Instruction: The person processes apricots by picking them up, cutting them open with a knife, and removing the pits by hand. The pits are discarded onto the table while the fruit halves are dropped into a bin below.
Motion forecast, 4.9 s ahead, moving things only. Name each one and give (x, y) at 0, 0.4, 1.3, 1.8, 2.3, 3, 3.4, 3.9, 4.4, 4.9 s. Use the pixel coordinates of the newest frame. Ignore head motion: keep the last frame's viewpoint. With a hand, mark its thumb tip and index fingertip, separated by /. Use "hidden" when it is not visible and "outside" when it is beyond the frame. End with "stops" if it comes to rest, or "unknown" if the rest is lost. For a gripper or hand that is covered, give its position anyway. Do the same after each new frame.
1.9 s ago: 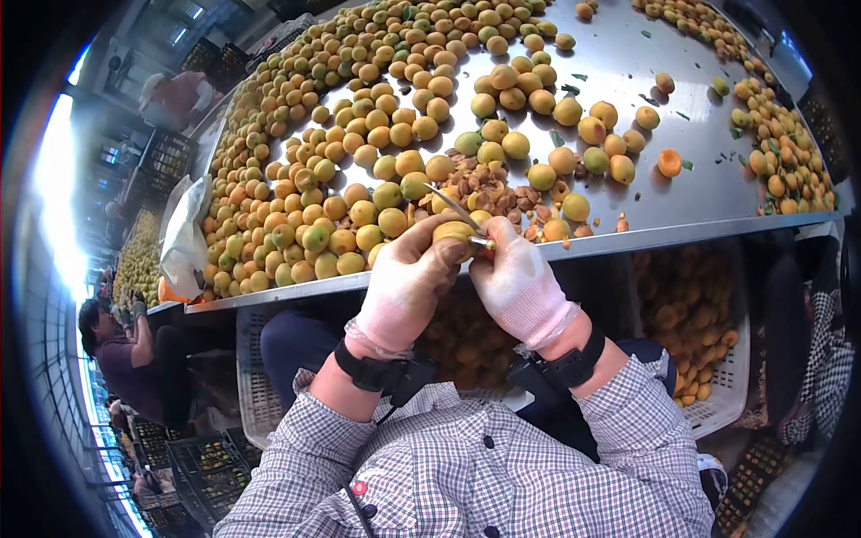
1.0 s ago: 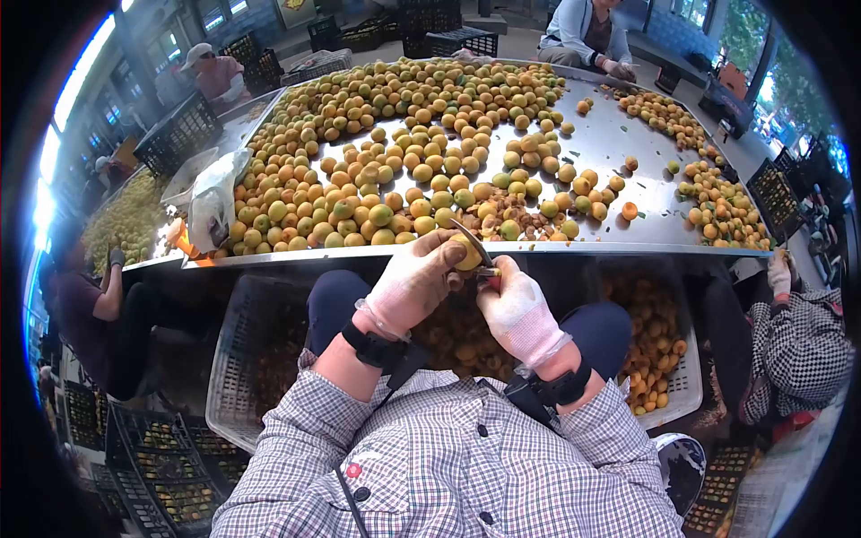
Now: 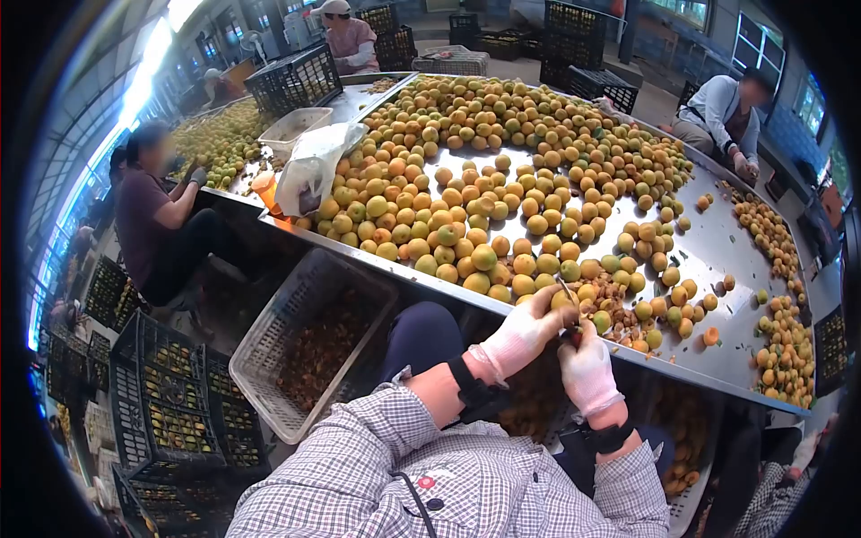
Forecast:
small curved knife: (572, 301) (588, 300) (575, 318) (605, 308) (624, 309) (655, 304) (663, 316) (649, 320) (655, 314) (668, 297)
yellow-orange apricot: (564, 304) (586, 299) (555, 257) (584, 319) (572, 315) (570, 338) (571, 348) (575, 345) (576, 340) (578, 321)
left hand: (574, 308)/(569, 288) (594, 303)/(589, 283) (562, 258)/(564, 262) (583, 318)/(580, 314) (569, 300)/(576, 314) (571, 312)/(580, 332) (559, 363)/(581, 329) (576, 328)/(580, 338) (577, 343)/(583, 317) (576, 290)/(586, 312)
right hand: (567, 343)/(571, 329) (585, 335)/(587, 328) (581, 341)/(586, 335) (592, 317)/(592, 316) (603, 313)/(596, 319) (631, 303)/(622, 303) (637, 303)/(628, 322) (630, 303)/(623, 323) (639, 300)/(634, 318) (640, 289)/(633, 298)

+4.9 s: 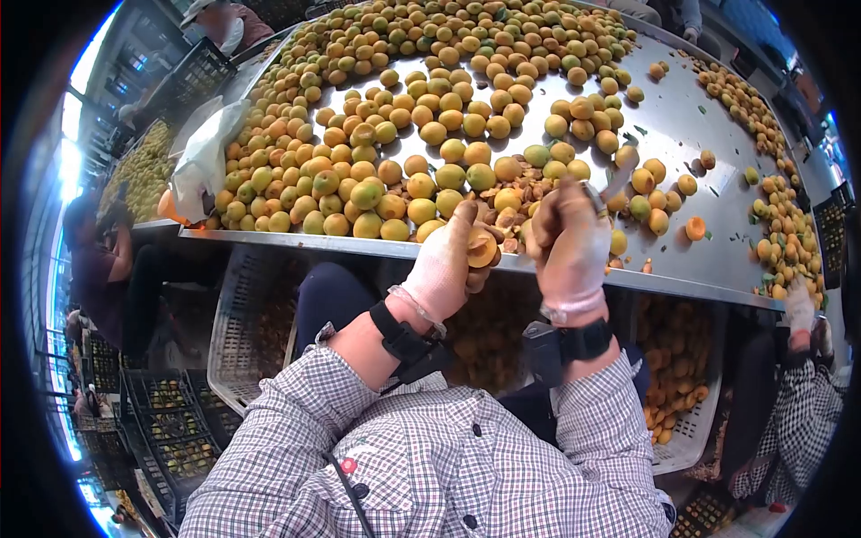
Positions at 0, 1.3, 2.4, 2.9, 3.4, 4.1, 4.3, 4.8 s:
small curved knife: (605, 192) (509, 202) (471, 228) (497, 227) (477, 237) (481, 239) (477, 233) (476, 250)
yellow-green apricot: (449, 203) (454, 204) (456, 244) (456, 229) (456, 231) (467, 221) (468, 226) (466, 230)
left hand: (467, 207)/(491, 233) (438, 193)/(462, 184) (464, 246)/(467, 228) (452, 233)/(469, 215) (461, 234)/(466, 222) (472, 224)/(476, 206) (457, 216)/(470, 209) (472, 227)/(473, 216)
right hand: (556, 188)/(548, 203) (498, 228)/(505, 225) (474, 265)/(482, 245) (477, 283)/(469, 280) (485, 275)/(489, 261) stops

